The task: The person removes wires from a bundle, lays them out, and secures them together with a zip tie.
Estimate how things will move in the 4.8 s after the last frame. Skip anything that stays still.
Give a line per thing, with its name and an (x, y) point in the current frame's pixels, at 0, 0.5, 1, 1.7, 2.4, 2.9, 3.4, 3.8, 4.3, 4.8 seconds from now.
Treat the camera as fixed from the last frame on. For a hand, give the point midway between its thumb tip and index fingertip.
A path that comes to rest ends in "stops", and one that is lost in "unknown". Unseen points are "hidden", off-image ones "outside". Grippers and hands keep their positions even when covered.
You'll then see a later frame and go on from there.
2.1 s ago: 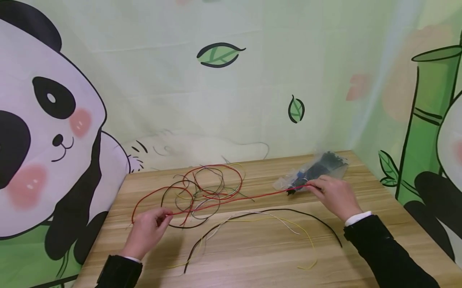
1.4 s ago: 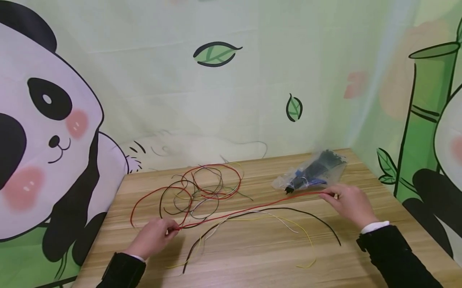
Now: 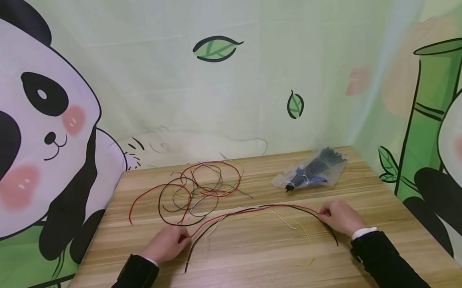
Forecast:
yellow wire: (254, 214) (260, 224) (264, 218) (252, 215) (248, 206) stops
left hand: (192, 232) (196, 233) (196, 217) (190, 209) (176, 214) (177, 222) (181, 237) (185, 233) (183, 212) (215, 191)
right hand: (310, 211) (309, 213) (308, 212) (302, 217) (323, 205) (313, 209) (308, 211) (309, 207) (290, 196) (246, 196)

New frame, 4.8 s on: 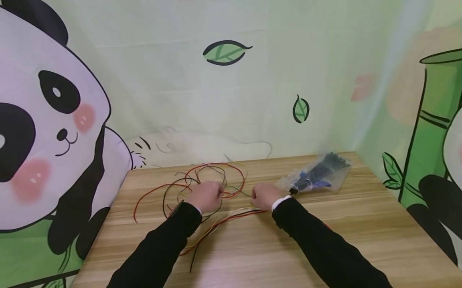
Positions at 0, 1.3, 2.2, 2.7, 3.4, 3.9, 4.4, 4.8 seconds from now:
thin green wire: hidden (204, 190) (206, 189) (226, 190) (259, 187) (288, 184) (311, 184) (308, 185)
left hand: (220, 192) (234, 191) (226, 189) (225, 189) (225, 189) (224, 189) (223, 190) (225, 193)
right hand: (250, 198) (248, 190) (278, 187) (299, 186) (340, 180) (366, 174) (389, 173) (379, 175)

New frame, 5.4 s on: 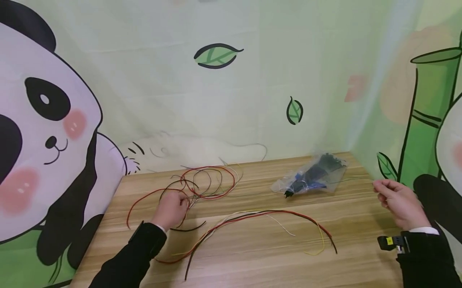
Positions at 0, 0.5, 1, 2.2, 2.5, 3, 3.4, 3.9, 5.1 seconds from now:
thin green wire: (278, 194) (259, 206) (251, 212) (246, 212) (245, 212) (245, 211) (244, 211) (240, 211) (240, 211)
black wire: (159, 202) (159, 202) (159, 202) (159, 202) (159, 202) (159, 202) (159, 202) (159, 202) (156, 213)
left hand: (188, 199) (170, 213) (162, 233) (164, 235) (168, 249) (175, 267) (178, 274) (171, 245) (186, 224)
right hand: (358, 180) (339, 192) (329, 200) (317, 207) (316, 218) (314, 223) (314, 225) unknown

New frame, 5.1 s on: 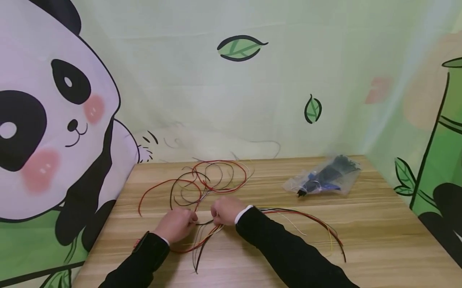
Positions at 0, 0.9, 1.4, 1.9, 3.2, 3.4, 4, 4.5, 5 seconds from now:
black wire: (170, 203) (178, 210) (189, 219) (210, 220) (242, 221) (245, 218) (252, 212) (258, 213) (259, 213)
left hand: (197, 216) (194, 217) (190, 215) (189, 215) (191, 228) (193, 228) (196, 220) (198, 222) (201, 231)
right hand: (215, 214) (224, 211) (256, 206) (285, 204) (318, 195) (317, 194) (318, 195) (318, 203) (315, 215)

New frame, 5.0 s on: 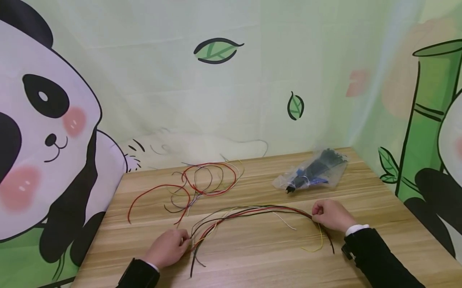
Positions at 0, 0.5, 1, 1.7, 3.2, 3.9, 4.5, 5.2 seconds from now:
red wire: (229, 166) (229, 166) (229, 166) (229, 166) (230, 173) (234, 181) (230, 197) (222, 209)
left hand: (192, 235) (192, 234) (184, 223) (213, 191) (220, 190) (216, 198) (209, 207) (190, 229)
right hand: (305, 211) (300, 210) (292, 205) (230, 190) (226, 188) (232, 188) (238, 187) (244, 182)

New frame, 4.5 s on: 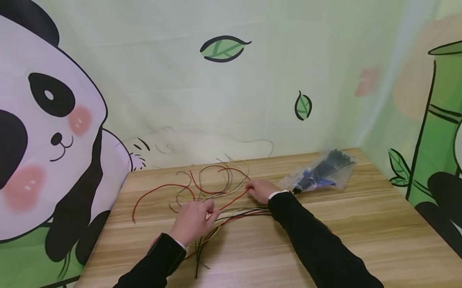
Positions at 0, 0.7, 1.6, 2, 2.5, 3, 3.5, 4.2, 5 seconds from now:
red wire: (235, 198) (227, 211) (227, 202) (238, 203) (246, 208) (249, 208) (252, 208) stops
left hand: (214, 208) (195, 231) (174, 230) (171, 223) (172, 222) (177, 220) (181, 234) (184, 239) (180, 228)
right hand: (242, 188) (249, 182) (279, 168) (305, 178) (317, 189) (319, 202) (317, 209) (315, 215) (314, 208)

